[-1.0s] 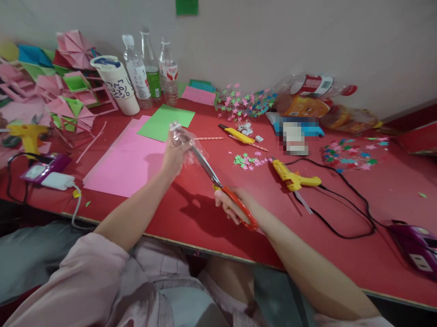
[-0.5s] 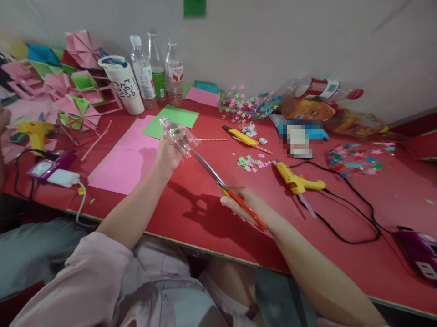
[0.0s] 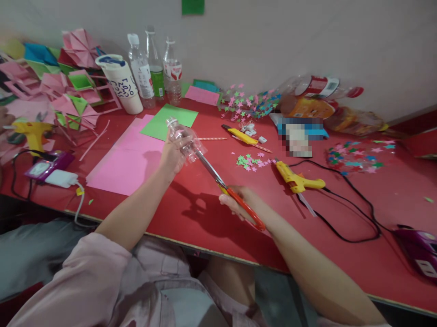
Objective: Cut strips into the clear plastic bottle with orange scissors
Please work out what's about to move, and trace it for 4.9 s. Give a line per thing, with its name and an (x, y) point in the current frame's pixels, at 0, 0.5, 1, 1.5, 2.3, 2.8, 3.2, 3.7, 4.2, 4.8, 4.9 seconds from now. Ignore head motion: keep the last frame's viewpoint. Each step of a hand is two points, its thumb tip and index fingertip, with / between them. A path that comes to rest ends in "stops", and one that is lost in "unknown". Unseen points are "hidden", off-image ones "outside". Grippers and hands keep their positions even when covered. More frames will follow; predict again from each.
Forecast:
clear plastic bottle top with cut strips: (186, 142) (185, 141) (182, 139) (175, 134) (176, 131) (181, 135) (182, 135) (185, 138) (186, 138) (189, 142) (189, 142)
orange and yellow handled scissors: (224, 186) (224, 186) (224, 181) (216, 168) (220, 180) stops
left hand: (193, 132)/(181, 129) (193, 134)/(181, 129) (191, 133)/(179, 128) (185, 127)/(171, 123) (186, 129)/(172, 119) (189, 133)/(176, 121) (188, 132)/(176, 122) (194, 137)/(181, 124) (195, 137)/(182, 125) (198, 138)/(185, 128) (198, 138)/(185, 127)
right hand: (211, 196)/(226, 205) (210, 188)/(224, 202) (211, 184)/(224, 199) (207, 176)/(220, 188) (207, 188)/(221, 197) (209, 192)/(221, 202) (207, 188)/(220, 200) stops

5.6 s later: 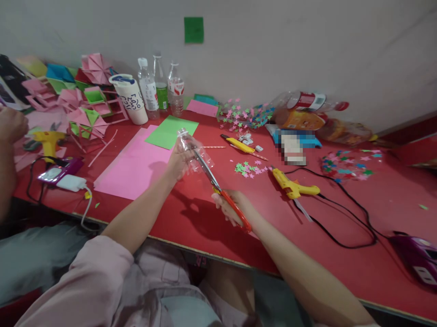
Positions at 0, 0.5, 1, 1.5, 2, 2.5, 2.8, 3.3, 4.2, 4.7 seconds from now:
clear plastic bottle top with cut strips: (193, 153) (195, 155) (194, 154) (195, 154) (196, 155) (195, 155) (200, 159) (201, 159) (179, 146) (187, 150)
left hand: (200, 150)/(190, 138) (204, 153)/(194, 140) (202, 154)/(192, 139) (203, 155)/(192, 139) (205, 156)/(194, 139) (202, 152)/(191, 138) (211, 160)/(201, 142) (211, 159)/(200, 141) (185, 138)/(177, 137) (195, 141)/(183, 139)

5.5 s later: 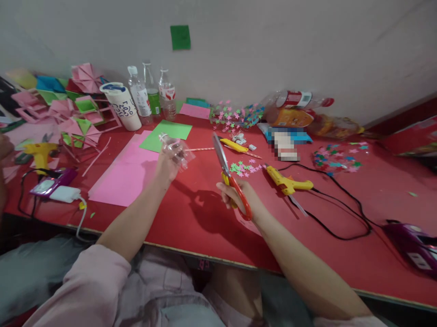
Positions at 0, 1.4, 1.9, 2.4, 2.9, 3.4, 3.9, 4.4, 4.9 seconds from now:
clear plastic bottle top with cut strips: (176, 151) (217, 176) (209, 171) (211, 175) (213, 177) (210, 175) (209, 174) (207, 167) (196, 164)
orange and yellow handled scissors: (227, 174) (250, 163) (243, 165) (245, 163) (244, 167) (243, 168) (238, 167) (247, 169) (239, 168)
left hand: (184, 146)/(174, 143) (221, 170)/(217, 161) (209, 163)/(207, 159) (219, 170)/(215, 166) (213, 179)/(219, 162) (221, 174)/(215, 164) (219, 170)/(211, 162) (216, 167)/(209, 158) (206, 163)/(199, 153)
right hand: (213, 181)/(225, 192) (226, 172)/(233, 177) (224, 171)/(230, 186) (222, 176)/(229, 176) (223, 179)/(225, 177) (220, 178)/(223, 178) (217, 181)/(221, 181) (226, 176)/(227, 175) (219, 180)/(221, 181)

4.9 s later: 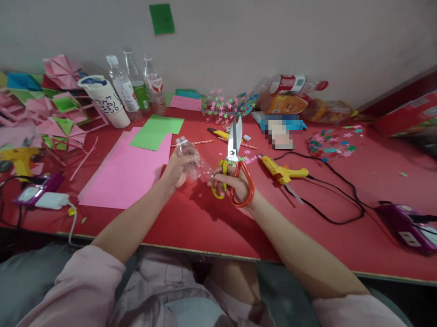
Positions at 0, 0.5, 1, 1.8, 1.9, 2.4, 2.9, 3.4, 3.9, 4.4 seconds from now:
clear plastic bottle top with cut strips: (189, 159) (166, 146) (167, 146) (198, 166) (201, 168) (203, 173) (200, 171) (176, 150) (165, 143) (167, 143)
orange and yellow handled scissors: (233, 160) (211, 182) (212, 183) (232, 161) (227, 161) (217, 167) (214, 170) (223, 164) (209, 184) (208, 185)
left hand: (199, 157)/(191, 147) (172, 132)/(163, 135) (175, 134)/(165, 135) (208, 172)/(204, 155) (210, 175)/(205, 157) (214, 175)/(208, 163) (208, 175)/(206, 162) (178, 143)/(173, 137) (167, 131)/(160, 131) (170, 132)/(164, 130)
right hand: (213, 174)/(215, 175) (202, 195)/(220, 198) (202, 193)/(217, 201) (209, 176)/(215, 177) (207, 177)/(215, 179) (200, 181)/(211, 183) (201, 180)/(209, 182) (212, 174)/(224, 184) (199, 199)/(217, 202) (198, 203)/(218, 203)

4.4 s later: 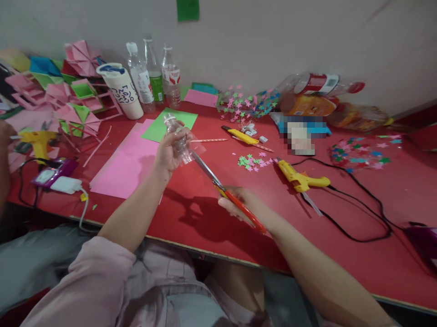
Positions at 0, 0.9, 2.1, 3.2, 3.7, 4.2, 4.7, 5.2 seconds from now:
clear plastic bottle top with cut strips: (182, 138) (184, 140) (185, 142) (188, 143) (191, 146) (196, 150) stops
left hand: (187, 127)/(180, 125) (189, 130)/(180, 124) (190, 137)/(184, 128) (193, 139)/(186, 129) (196, 143)/(189, 132) (200, 148)/(194, 134) (200, 147)/(194, 135) (205, 149)/(197, 137)
right hand: (211, 203)/(230, 205) (211, 195)/(226, 204) (211, 192)/(224, 205) (208, 190)/(223, 203) (209, 189)/(222, 203) (208, 190)/(218, 201) (208, 188)/(222, 203) (211, 184)/(221, 203)

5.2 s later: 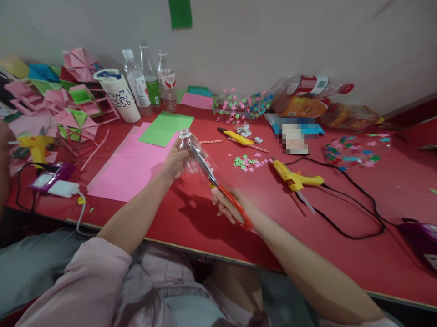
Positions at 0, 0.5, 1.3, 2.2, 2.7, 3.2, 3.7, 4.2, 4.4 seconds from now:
clear plastic bottle top with cut strips: (193, 153) (193, 153) (193, 154) (194, 154) (194, 155) (194, 154) (171, 142) (175, 142) (175, 141)
orange and yellow handled scissors: (215, 183) (215, 184) (217, 182) (219, 182) (218, 182) (217, 180) (224, 181) stops
left hand: (199, 150)/(192, 139) (200, 149)/(192, 140) (200, 152)/(192, 139) (199, 153)/(193, 140) (201, 153)/(194, 143) (199, 152)/(193, 140) (176, 131)/(169, 129) (179, 136)/(173, 126) (179, 137)/(171, 126)
right hand: (205, 184)/(216, 203) (201, 187)/(218, 203) (203, 185)/(218, 201) (209, 182)/(220, 202) (204, 186)/(220, 201) (205, 186)/(217, 200) (209, 190)/(225, 200) stops

